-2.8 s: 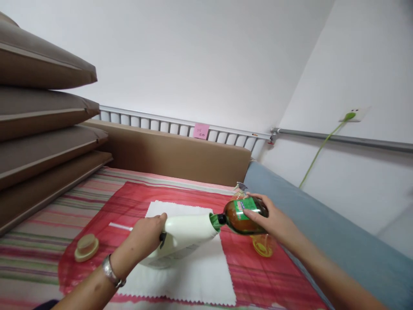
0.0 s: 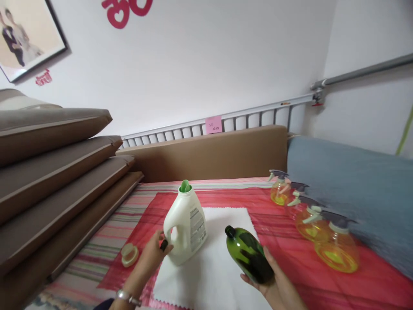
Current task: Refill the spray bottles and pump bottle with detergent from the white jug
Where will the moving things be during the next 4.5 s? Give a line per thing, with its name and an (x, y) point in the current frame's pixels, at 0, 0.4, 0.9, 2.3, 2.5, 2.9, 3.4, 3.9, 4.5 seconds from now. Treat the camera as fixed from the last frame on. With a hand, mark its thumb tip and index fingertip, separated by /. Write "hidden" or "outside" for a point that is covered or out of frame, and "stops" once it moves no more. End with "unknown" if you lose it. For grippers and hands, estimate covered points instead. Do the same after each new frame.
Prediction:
white detergent jug: (187, 225) (190, 216) stops
dark green pump bottle: (249, 255) (243, 269) (238, 274) (234, 273) (236, 274) (237, 272) (235, 272) (236, 289) (237, 281)
black pump head with tube: (164, 245) (173, 216) (203, 227) (219, 235) (224, 233) (228, 234) (221, 234) (221, 246) (218, 237)
left hand: (168, 241)/(165, 233) (176, 197)/(184, 203) (211, 211)/(218, 218) (230, 245)/(225, 229) (231, 246)/(231, 232) (232, 246)/(227, 230) (223, 241)/(215, 228) (238, 263)/(231, 232) (229, 252)/(218, 222)
right hand: (266, 244)/(251, 244) (267, 256)/(252, 249) (263, 259)/(247, 251) (259, 259)/(240, 254) (260, 260)/(241, 256) (264, 259)/(244, 253) (263, 260)/(245, 250) (253, 262)/(232, 277) (253, 261)/(232, 267)

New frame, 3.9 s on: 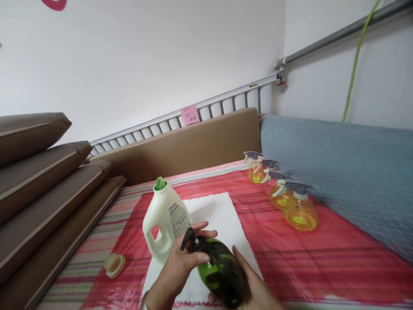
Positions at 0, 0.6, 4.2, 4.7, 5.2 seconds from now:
dark green pump bottle: (221, 271) (223, 263) (140, 201) stops
black pump head with tube: (192, 240) (190, 232) (134, 190) stops
left hand: (207, 254)/(203, 224) (199, 245)/(191, 216) unknown
right hand: (228, 246)/(209, 265) (229, 245)/(210, 255) (232, 253)/(232, 244) (294, 209)/(311, 200) unknown

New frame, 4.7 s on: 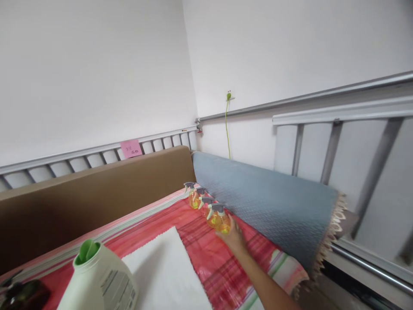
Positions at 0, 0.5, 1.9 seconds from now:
ribbed yellow spray bottle: (222, 224) hidden outside

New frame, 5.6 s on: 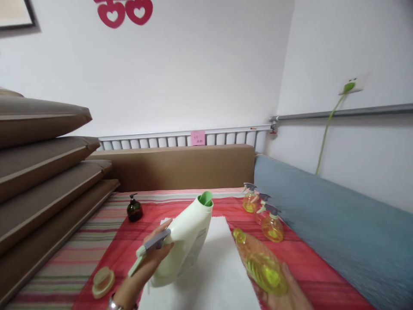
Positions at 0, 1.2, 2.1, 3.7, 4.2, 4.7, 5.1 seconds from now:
white detergent jug: (185, 241) (188, 257) (185, 258) (173, 232) (169, 233) stops
ribbed yellow spray bottle: (261, 263) (255, 216) (244, 205) hidden hidden (216, 301) (209, 300)
grey and pale green spray head with tube: (152, 245) (165, 252) (166, 250) (152, 241) (144, 246) (110, 255) (109, 258)
left hand: (175, 245)/(174, 225) (181, 257)/(183, 234) (178, 257)/(181, 234) (170, 234)/(166, 222) (159, 238)/(157, 229) (133, 232)/(139, 223) (133, 235)/(140, 223)
right hand: (283, 257)/(266, 252) (266, 204)/(262, 203) (241, 199)/(243, 183) unknown

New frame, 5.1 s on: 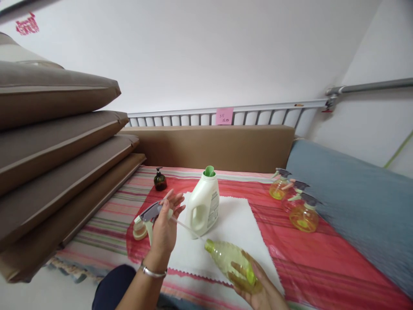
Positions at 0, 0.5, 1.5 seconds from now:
ribbed yellow spray bottle: (232, 263) (220, 253) (221, 268)
grey and pale green spray head with tube: (149, 214) (175, 225) (178, 223)
left hand: (167, 199)/(172, 191) (185, 210)/(196, 203) (195, 212)/(203, 227)
right hand: (255, 260)/(243, 250) (245, 253)/(233, 242) (245, 263)/(217, 263)

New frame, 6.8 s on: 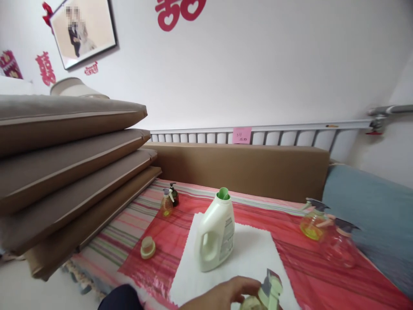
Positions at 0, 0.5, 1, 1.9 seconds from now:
smooth yellow spray bottle: hidden (214, 305) outside outside

